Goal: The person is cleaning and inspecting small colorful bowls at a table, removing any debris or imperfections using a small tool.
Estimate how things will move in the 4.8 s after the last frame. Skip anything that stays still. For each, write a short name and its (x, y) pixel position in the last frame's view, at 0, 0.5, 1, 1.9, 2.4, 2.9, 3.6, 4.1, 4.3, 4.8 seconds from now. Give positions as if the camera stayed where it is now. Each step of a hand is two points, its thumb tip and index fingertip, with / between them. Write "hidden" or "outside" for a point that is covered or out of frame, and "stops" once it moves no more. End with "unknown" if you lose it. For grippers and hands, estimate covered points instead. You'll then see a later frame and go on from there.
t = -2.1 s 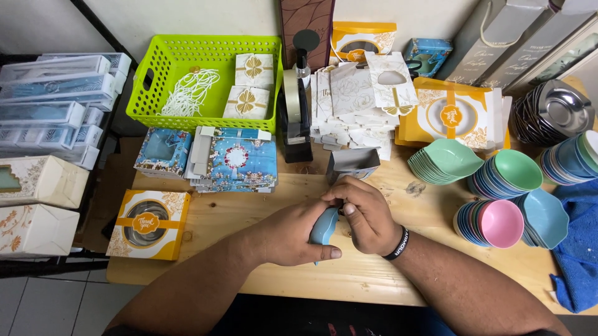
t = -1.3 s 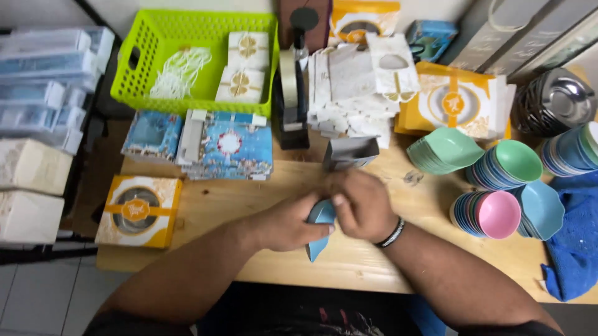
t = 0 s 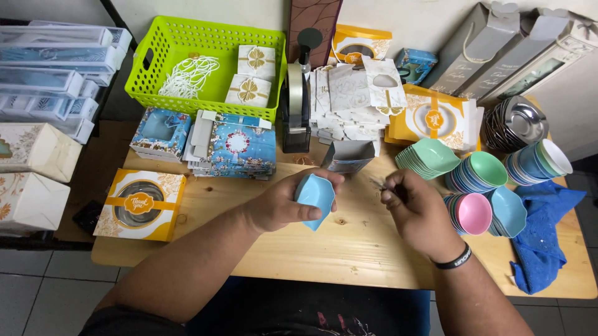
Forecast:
light blue leaf-shaped bowl: (316, 200) (315, 206) (323, 197) (318, 216) (323, 206) (322, 196) (325, 190) (325, 191) (325, 191) (327, 198)
small black-handled cutter: (391, 189) (358, 185) (356, 177) (351, 189) (357, 181) (356, 193) (349, 197) (348, 194) (349, 192) (356, 186)
left hand: (321, 215)/(340, 181) (317, 224)/(346, 180) (327, 212)/(337, 177) (329, 210)/(344, 196) (330, 206)/(343, 195) (330, 222)/(338, 190) (339, 218)/(336, 173) (342, 216)/(333, 172) (343, 214)/(335, 172) (342, 222)/(338, 179)
right hand: (384, 195)/(383, 188) (339, 183)/(343, 169) (361, 173)/(344, 164) (346, 189)/(335, 179) (354, 180)/(344, 177) (349, 199)/(345, 184) (343, 202)/(341, 192) (341, 198)/(342, 191) (343, 192)/(345, 184) (348, 189)/(349, 178)

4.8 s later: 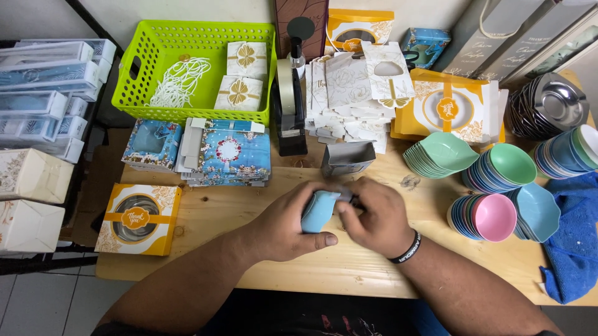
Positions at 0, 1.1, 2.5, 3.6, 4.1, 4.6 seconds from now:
light blue leaf-shaped bowl: (319, 211) (319, 237) (315, 248) (322, 251) stops
small black-handled cutter: (349, 197) (358, 214) (367, 240) (355, 254) (355, 261) (356, 266)
left hand: (335, 238)/(331, 189) (314, 229)/(323, 212) (318, 240)/(326, 247) (326, 243)/(329, 250) (325, 249)/(330, 253) (323, 248)/(332, 246)
right hand: (340, 201)/(342, 187) (345, 216)/(343, 200) (365, 243)/(358, 230) (352, 267)/(348, 241) (353, 272)/(345, 250) (352, 273)/(344, 252)

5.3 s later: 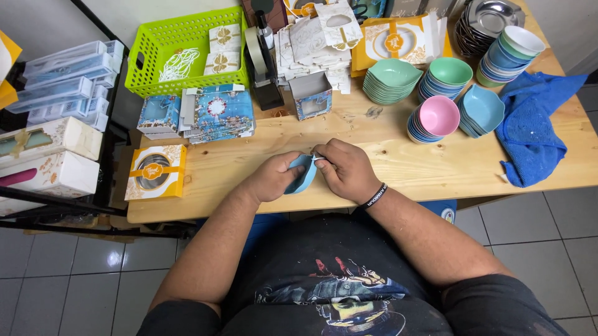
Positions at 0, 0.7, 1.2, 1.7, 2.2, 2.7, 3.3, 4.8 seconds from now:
light blue leaf-shaped bowl: (301, 174) (303, 172) (302, 172) (302, 169) (298, 160) (298, 162) (311, 111) (289, 52)
small black-handled cutter: (320, 158) (323, 153) (324, 154) (333, 152) (325, 158) (319, 154) hidden hidden
left hand: (303, 167)/(309, 170) (302, 164)/(309, 165) (302, 165)/(309, 166) (298, 160)/(307, 155) (292, 155)/(298, 144) (293, 154)/(300, 147) (315, 107)/(328, 95) (291, 76)/(289, 37)
right hand: (317, 159)/(313, 154) (319, 155)/(316, 149) (319, 155)/(317, 153) (323, 151)/(321, 146) (317, 159)/(317, 154) (320, 155)/(320, 158) (299, 121)/(300, 72) (309, 38)/(287, 24)

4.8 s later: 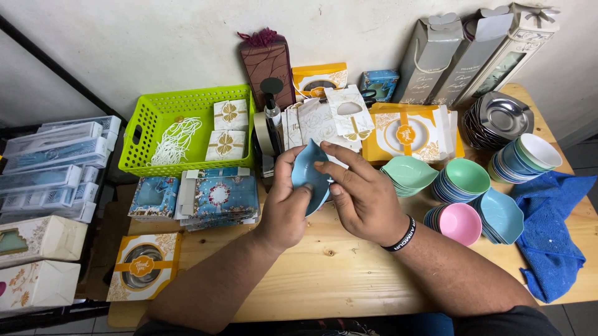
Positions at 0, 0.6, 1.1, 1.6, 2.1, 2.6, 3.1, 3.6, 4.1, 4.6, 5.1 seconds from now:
light blue leaf-shaped bowl: (310, 176) (320, 189) (318, 187) (316, 181) (321, 181) (323, 184) (319, 182) (329, 195) (330, 196) (329, 191) (326, 191)
small black-handled cutter: hidden (341, 183) (344, 199) (342, 190) (354, 182) (351, 185) (342, 195) (369, 181) (360, 186) (356, 183) (366, 186)
left hand: (308, 189)/(307, 149) (325, 219)/(324, 157) (342, 222)/(325, 156) (336, 210)/(318, 150) (336, 205)/(328, 155) (337, 208)/(335, 163) (336, 210)/(326, 155) (342, 220)/(337, 170) (337, 215)/(340, 181) (334, 208)/(342, 181) (336, 218)/(333, 168)
right hand: (338, 182)/(313, 162) (345, 183)/(324, 165) (338, 208)/(330, 191) (335, 189)/(330, 177) (350, 183)/(338, 169) (345, 185)/(336, 173) (339, 199)/(335, 188) (364, 183)/(351, 167) (354, 188)/(345, 171) (359, 183)/(344, 174) (357, 189)/(346, 165)

